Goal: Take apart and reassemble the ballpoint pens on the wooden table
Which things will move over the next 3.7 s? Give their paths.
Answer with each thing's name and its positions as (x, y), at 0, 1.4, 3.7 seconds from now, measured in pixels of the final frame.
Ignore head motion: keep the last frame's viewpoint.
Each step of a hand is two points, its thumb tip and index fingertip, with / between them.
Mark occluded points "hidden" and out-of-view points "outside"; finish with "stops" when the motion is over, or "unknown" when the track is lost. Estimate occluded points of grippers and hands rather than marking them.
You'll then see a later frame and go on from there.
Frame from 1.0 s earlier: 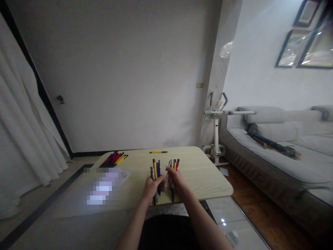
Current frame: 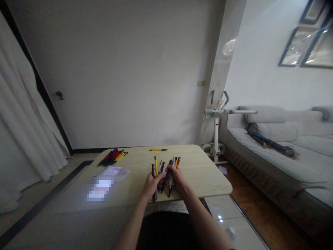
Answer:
bunch of assorted ballpoint pens: (165, 174) (168, 174) (159, 162)
left hand: (164, 173)/(164, 174) (169, 171)/(169, 171) (162, 167)/(163, 164)
right hand: (169, 166)/(168, 169) (166, 168)/(165, 167) (156, 157)/(158, 156)

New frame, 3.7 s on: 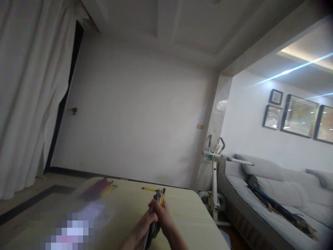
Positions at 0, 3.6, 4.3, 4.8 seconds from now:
bunch of assorted ballpoint pens: (156, 208) (137, 221) (154, 209) (151, 213)
left hand: (159, 217)/(160, 213) (146, 224)/(147, 238) (163, 218)/(159, 206) (160, 221)/(159, 212)
right hand: (153, 200)/(155, 199) (79, 247)/(87, 219) (150, 207)/(148, 202) (148, 214)/(147, 205)

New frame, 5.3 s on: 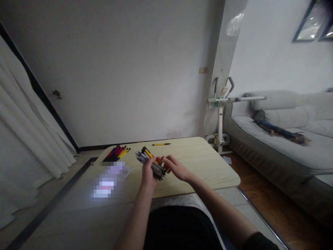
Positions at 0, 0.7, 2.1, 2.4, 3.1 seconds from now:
bunch of assorted ballpoint pens: (151, 162) (165, 161) hidden hidden (187, 154)
left hand: (156, 158)/(155, 156) (174, 163)/(173, 161) (168, 173)/(167, 170) (168, 173)/(168, 170) (180, 163)/(180, 162)
right hand: (166, 159)/(163, 164) (164, 182)/(161, 168) unknown

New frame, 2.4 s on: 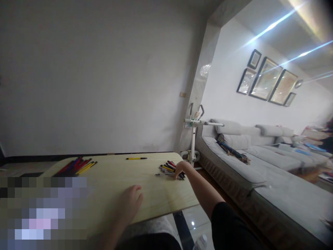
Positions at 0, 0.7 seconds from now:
left hand: (140, 193)/(141, 188) (155, 180)/(155, 179)

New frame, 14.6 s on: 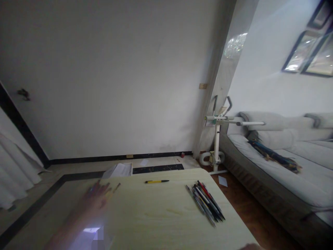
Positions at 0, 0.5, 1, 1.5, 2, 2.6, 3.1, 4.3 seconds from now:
yellow ballpoint pen with black grip: hidden hidden hidden (157, 228) (146, 180) (143, 179) stops

